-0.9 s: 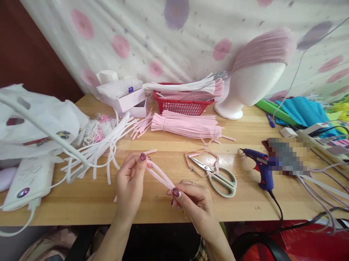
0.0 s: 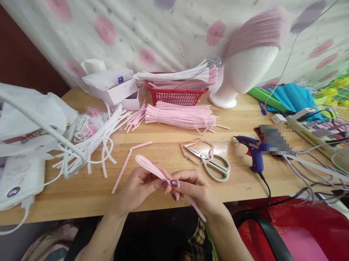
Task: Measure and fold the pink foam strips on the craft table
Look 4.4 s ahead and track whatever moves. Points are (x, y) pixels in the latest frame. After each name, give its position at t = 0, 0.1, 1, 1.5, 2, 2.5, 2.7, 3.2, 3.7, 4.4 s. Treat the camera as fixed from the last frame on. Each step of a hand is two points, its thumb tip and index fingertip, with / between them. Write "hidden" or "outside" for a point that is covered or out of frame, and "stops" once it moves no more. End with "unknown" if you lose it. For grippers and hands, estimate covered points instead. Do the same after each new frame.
pink looped foam strip: (170, 181) (170, 181) (167, 166) (177, 191) (168, 175) (169, 193) (165, 193) (159, 173) (161, 178) (164, 178)
left hand: (170, 179)/(173, 184) (172, 178)/(173, 182) (166, 167)/(167, 171) (180, 189)/(179, 194) (174, 173)/(171, 180) (166, 187)/(170, 185) (166, 192)/(163, 192) (163, 173)/(160, 178) (160, 174)/(158, 184) (155, 164)/(156, 163)
right hand: (171, 183)/(166, 192) (172, 181)/(168, 190) (173, 173)/(167, 180) (178, 192)/(180, 199) (174, 180)/(167, 188) (170, 190)/(172, 196) (169, 194)/(169, 199) (168, 184)/(160, 190) (163, 180)/(162, 193) (167, 181)/(167, 193)

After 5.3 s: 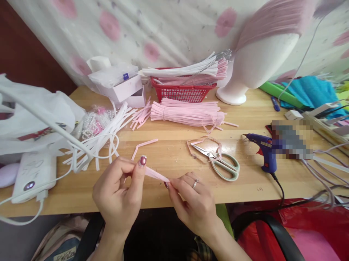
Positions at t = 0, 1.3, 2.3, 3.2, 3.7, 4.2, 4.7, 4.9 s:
pink looped foam strip: (166, 181) (173, 170) (188, 157) (188, 158) (189, 171) (190, 177) (184, 179) (182, 180)
pink looped foam strip: (134, 155) (134, 155) (134, 155) (134, 155) (141, 160) (172, 173) (175, 182) (173, 182)
left hand: (144, 160)/(142, 178) (153, 179)/(148, 202) (160, 170)/(163, 168) (135, 152)/(142, 140) (143, 151)/(146, 154) (172, 156)/(171, 155) (179, 160)/(178, 163) (179, 161)/(176, 164)
right hand: (173, 182)/(167, 191) (180, 173)/(175, 179) (196, 161)/(188, 159) (186, 152)/(184, 162) (181, 158)/(181, 172) (181, 163)/(182, 178) (175, 163)/(177, 179) (176, 164)/(182, 181)

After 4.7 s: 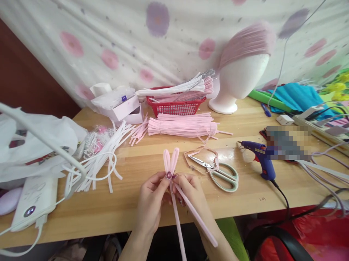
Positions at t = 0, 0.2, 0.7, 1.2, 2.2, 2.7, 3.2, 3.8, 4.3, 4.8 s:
pink looped foam strip: (182, 194) (179, 194) (185, 209) (184, 209) (183, 206) (188, 208) (188, 206) (189, 189) stops
pink looped foam strip: (173, 197) (171, 198) (183, 215) (183, 214) (178, 209) (179, 211) (182, 209) (153, 200) (157, 202) (162, 189)
left hand: (174, 174)/(174, 177) (174, 175)/(172, 178) (192, 206)/(189, 210) (193, 208)/(190, 209) (189, 191)/(188, 200) (183, 188)/(188, 193) (185, 192)/(187, 191) (160, 173)/(164, 176) (161, 177)/(167, 180) (158, 181)/(159, 192)
right hand: (171, 177)/(174, 194) (172, 178)/(179, 196) (201, 177)/(189, 181) (203, 178)/(194, 182) (180, 174)/(175, 179) (180, 169)/(178, 178) (178, 167)/(181, 178) (190, 147)/(190, 144) (155, 193)/(157, 199) (161, 192)/(157, 205)

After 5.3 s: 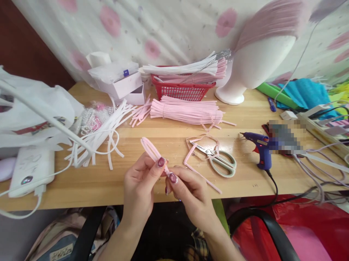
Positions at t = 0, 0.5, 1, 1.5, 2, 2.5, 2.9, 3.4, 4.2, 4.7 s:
pink looped foam strip: (168, 173) (168, 170) (174, 171) (172, 176) (175, 173) (177, 174) (175, 174) (179, 177) (175, 169) (173, 175)
left hand: (164, 159)/(163, 172) (165, 158)/(161, 165) (170, 162)/(169, 166) (169, 166)/(167, 174) (169, 162)/(165, 166) (176, 170)/(176, 176) (172, 168)/(172, 176) (174, 174)/(177, 176) (172, 165)/(171, 170) (156, 157)/(160, 163)
right hand: (169, 176)/(158, 183) (167, 173)/(164, 174) (175, 169)/(174, 181) (170, 177)/(182, 190) (178, 169)/(177, 186) (178, 182)/(174, 192) (176, 174)/(172, 190) (181, 176)/(177, 189) (179, 176)/(174, 172) (176, 176)/(172, 175)

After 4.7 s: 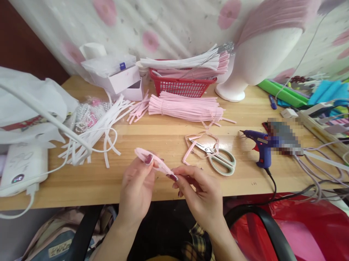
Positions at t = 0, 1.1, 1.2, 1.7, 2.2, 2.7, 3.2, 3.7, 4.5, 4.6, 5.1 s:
pink looped foam strip: (171, 174) (172, 169) (173, 169) (172, 169) (171, 171) (166, 183) (164, 180) (163, 176) (161, 180) (161, 181) (164, 179)
left hand: (153, 155)/(157, 162) (169, 163)/(172, 162) (170, 164)/(173, 163) (171, 163)/(174, 165) (166, 166)/(172, 166) (133, 150)/(141, 159) (132, 150)/(141, 159) (142, 147)/(154, 148) (137, 147)/(143, 152) (138, 147)/(142, 153) (140, 147)/(139, 153)
right hand: (174, 175)/(170, 174) (173, 172)/(183, 175) (174, 171)/(185, 175) (175, 171)/(169, 171) (173, 171)/(168, 187) (168, 182)/(162, 197) (166, 181)/(165, 198) (167, 180)/(170, 195) (167, 187)/(169, 203) (167, 186)/(169, 204) (170, 184)/(170, 198)

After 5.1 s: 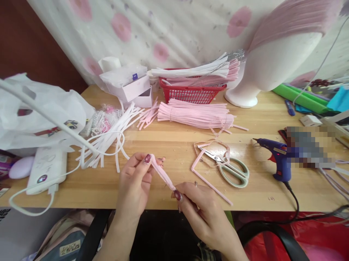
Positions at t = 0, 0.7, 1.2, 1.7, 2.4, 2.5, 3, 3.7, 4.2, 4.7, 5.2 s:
pink looped foam strip: (173, 188) (171, 187) (166, 191) (164, 195) (164, 196) (168, 192) (172, 190) (180, 184) (175, 190) (168, 201) (174, 188)
left hand: (150, 155)/(149, 161) (143, 152)/(146, 157) (143, 157)/(143, 157) (150, 152)/(148, 158) (146, 157)/(140, 160) (147, 152)/(144, 153) (160, 157)/(154, 164) (153, 163)/(154, 159) (150, 161)/(153, 165) (150, 164)/(145, 166) (158, 163)/(158, 153)
right hand: (179, 194)/(179, 210) (177, 194)/(175, 208) (171, 197)/(173, 213) (169, 201)/(173, 221) (171, 203)/(168, 216) (173, 200)/(170, 213) (177, 198)/(173, 211) (185, 189)/(182, 201) (180, 194)/(177, 207) (174, 207)/(170, 218) (181, 196)/(175, 203)

